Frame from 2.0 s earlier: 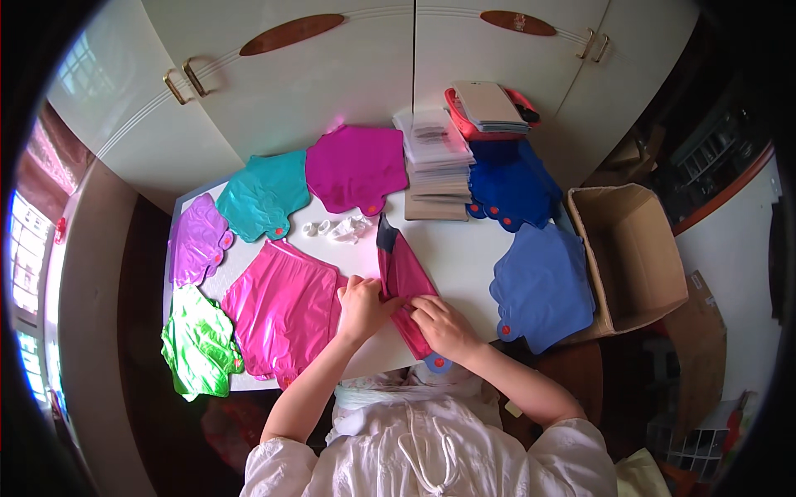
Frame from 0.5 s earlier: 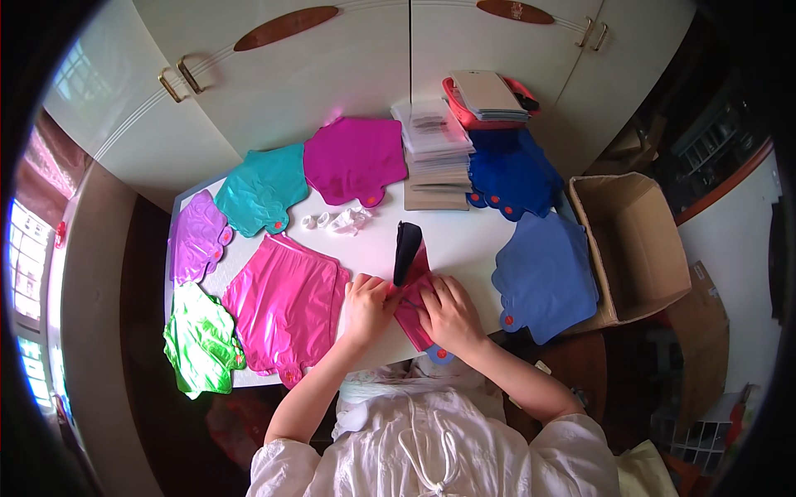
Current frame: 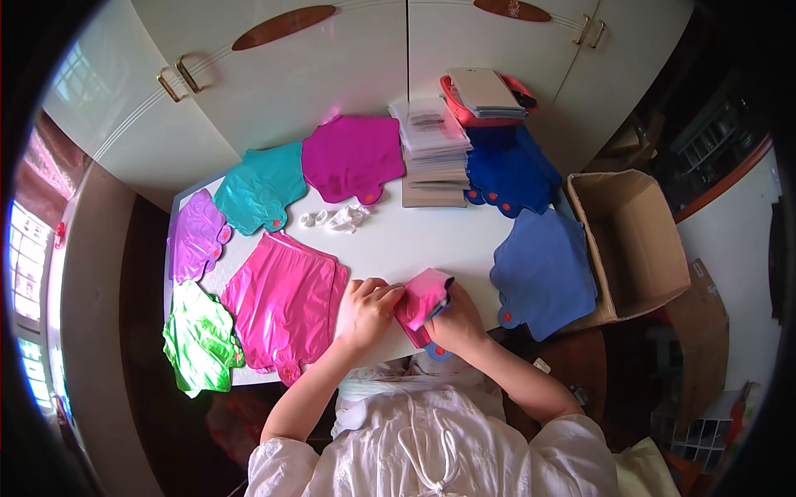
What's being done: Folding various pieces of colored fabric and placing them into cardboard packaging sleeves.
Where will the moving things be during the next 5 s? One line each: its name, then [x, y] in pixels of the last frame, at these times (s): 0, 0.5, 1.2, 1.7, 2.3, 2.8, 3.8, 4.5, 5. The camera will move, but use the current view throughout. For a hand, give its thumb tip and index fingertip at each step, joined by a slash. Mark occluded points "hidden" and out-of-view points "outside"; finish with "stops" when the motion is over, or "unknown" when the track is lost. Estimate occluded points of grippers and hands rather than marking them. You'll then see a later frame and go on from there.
folded pink fabric bundle with blue inner layers: [423, 304] [433, 312] [430, 303] [416, 279] [404, 263] [419, 285] [429, 294] [428, 300] [429, 301]
left hand: [389, 305]/[400, 291] [392, 311]/[405, 295] [386, 306]/[403, 286] [390, 290]/[398, 263] [395, 270]/[386, 267] [387, 287]/[397, 269] [394, 316]/[400, 278] [404, 328]/[398, 278] [402, 329]/[402, 285]
right hand: [422, 314]/[422, 292] [423, 319]/[424, 289] [418, 318]/[419, 283] [415, 296]/[414, 274] [413, 294]/[408, 270] [411, 296]/[409, 281] [425, 299]/[412, 280] [425, 265]/[411, 260] [426, 266]/[412, 261]

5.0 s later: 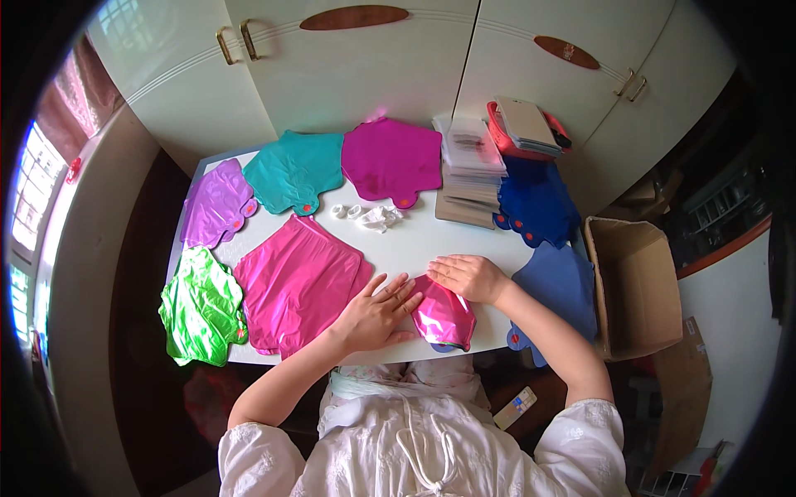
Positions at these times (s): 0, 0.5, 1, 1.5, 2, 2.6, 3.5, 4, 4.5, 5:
folded pink fabric bundle with blue inner layers: [443, 312] [441, 314] [440, 314] [438, 315] [438, 349] [425, 327] [416, 324] [415, 327] [417, 328] [412, 322]
left hand: [413, 334]/[420, 292] [410, 337]/[423, 298] [407, 343]/[424, 306] [403, 362]/[427, 338] [414, 366]/[424, 355] [397, 331]/[397, 334] [386, 325]/[384, 330] [385, 327]/[374, 339] [387, 329]/[381, 336] [385, 323]/[386, 325]
right hand: [445, 278]/[433, 270] [449, 309]/[427, 303] [449, 312]/[428, 310] [451, 316]/[429, 314] [453, 352]/[431, 343] [453, 323]/[451, 316] [442, 319]/[445, 305] [441, 311]/[434, 315] [437, 302]/[443, 306] [443, 316]/[442, 310]

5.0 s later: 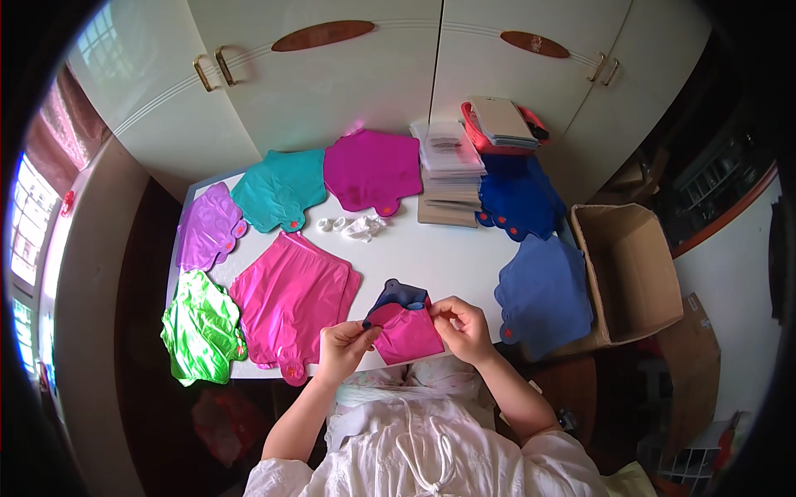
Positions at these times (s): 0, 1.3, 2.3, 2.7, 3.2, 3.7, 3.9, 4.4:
folded pink fabric bundle with blue inner layers: [403, 326] [416, 317] [416, 331] stops
left hand: [377, 329]/[378, 331] [388, 310]/[384, 302] [387, 332]/[386, 332] [385, 337]/[384, 334] [385, 330]/[392, 315] [386, 339]/[396, 324] [409, 339]/[405, 308] [422, 360]/[412, 313]
right hand: [433, 316]/[431, 311] [425, 294]/[425, 292] [426, 311]/[417, 292] [424, 321]/[421, 307] [425, 322]/[424, 312] stops

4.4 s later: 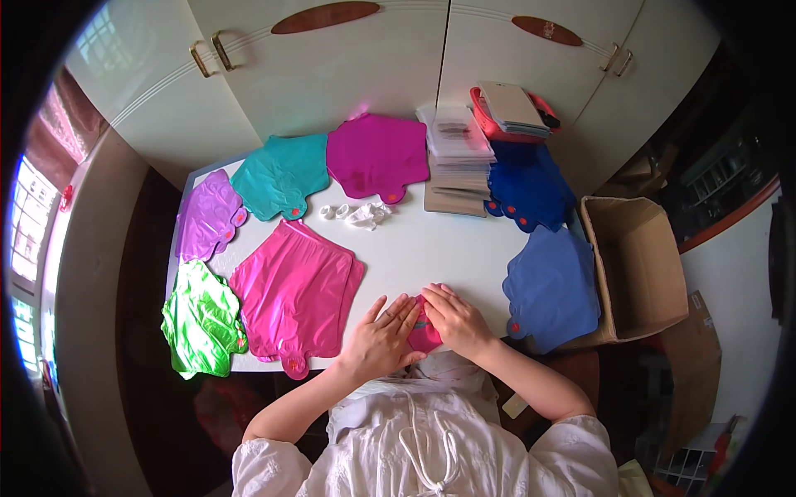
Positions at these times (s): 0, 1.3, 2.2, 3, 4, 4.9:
folded pink fabric bundle with blue inner layers: [424, 324] [422, 326] [421, 327] [430, 330] [429, 332] [415, 289]
cardboard packaging sleeve with blue flap: hidden hidden hidden hidden [459, 190] [421, 286]
left hand: [426, 354]/[417, 305] [412, 350]/[408, 307] [433, 219]/[433, 206] [378, 228]/[376, 218] [439, 195]/[437, 193] [394, 351]/[391, 320]
right hand: [431, 314]/[430, 305] [434, 318]/[427, 297] [431, 340]/[429, 307] [429, 363]/[439, 312] [435, 361]/[439, 314] [417, 290]/[413, 277]

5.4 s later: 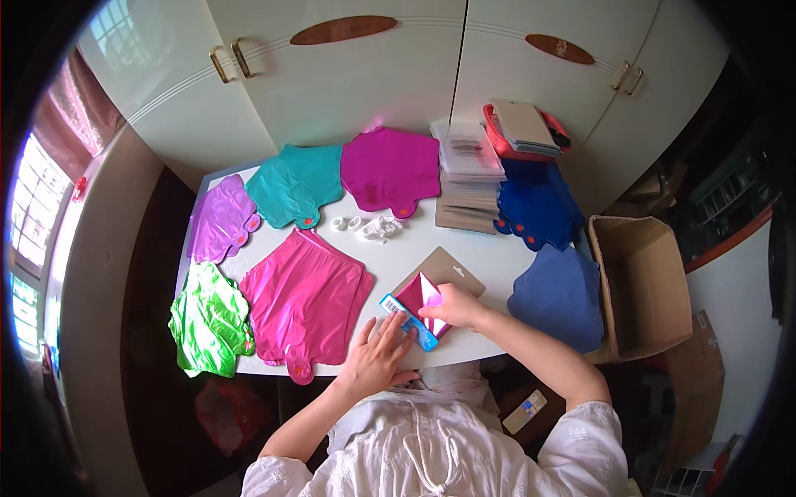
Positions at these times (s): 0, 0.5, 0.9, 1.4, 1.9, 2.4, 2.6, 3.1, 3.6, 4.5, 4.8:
small white rolled band: [340, 224] [340, 224] [340, 224] [340, 224] [340, 224] [376, 244] [391, 253] [433, 276] [435, 277] hidden hidden
left hand: [416, 374]/[415, 331] [415, 382]/[417, 329] [414, 385]/[429, 338] [414, 383]/[429, 339] [422, 388]/[434, 342] [441, 383]/[446, 336] [441, 381]/[448, 334] [436, 382]/[446, 339] [435, 381]/[446, 339] stops
right hand: [419, 313]/[420, 299] [430, 311]/[412, 280] [433, 327]/[412, 284] [422, 334]/[410, 299] [448, 326]/[447, 308] [343, 228]/[343, 228] [346, 223]/[347, 223] [445, 283]/[442, 274] [434, 285]/[437, 268] [429, 292]/[436, 290] [407, 277]/[408, 262]

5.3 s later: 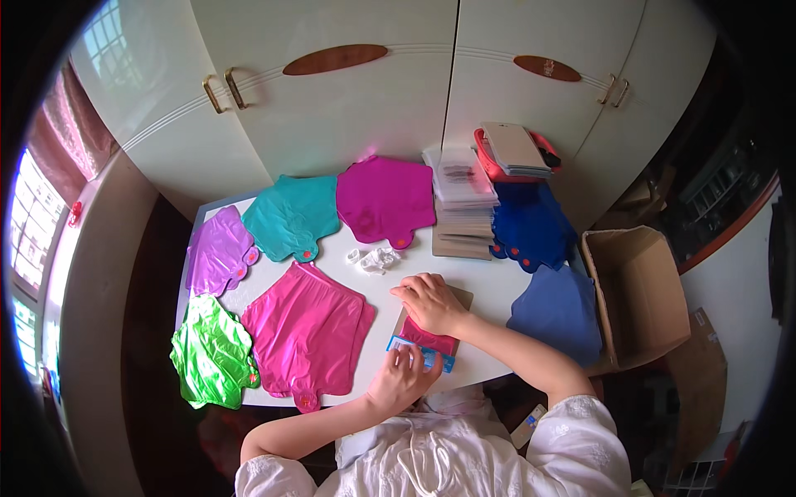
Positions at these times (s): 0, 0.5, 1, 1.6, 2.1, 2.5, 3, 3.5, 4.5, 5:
folded pink fabric bundle with blue inner layers: [429, 335] [430, 331] [431, 330] [431, 329] [416, 337] [407, 335] [427, 345] [432, 349] [435, 330] [443, 325]
cardboard packaging sleeve with blue flap: [430, 327] [430, 324] [431, 321] [432, 321] [417, 326] [411, 325] [429, 335] [434, 339] [437, 320] [444, 315]
clear plastic bag: hidden hidden hidden [457, 188] [472, 283] [476, 286] [460, 280] stops
left hand: [421, 370]/[436, 352] [423, 368]/[432, 350] [421, 368]/[434, 348] [422, 366]/[431, 347] [414, 373]/[423, 355] [402, 372]/[415, 355] [415, 379]/[430, 368] [420, 382]/[434, 371] [430, 365]/[443, 352] [440, 358]/[450, 348]
right hand: [405, 303]/[395, 290] [388, 290]/[383, 271] [391, 264]/[389, 234] [468, 210]/[469, 207] [463, 304]/[470, 295] [476, 304]/[476, 294] [462, 300]/[462, 301] [447, 309]/[448, 309] [443, 314]/[442, 310] [456, 307]/[458, 307]

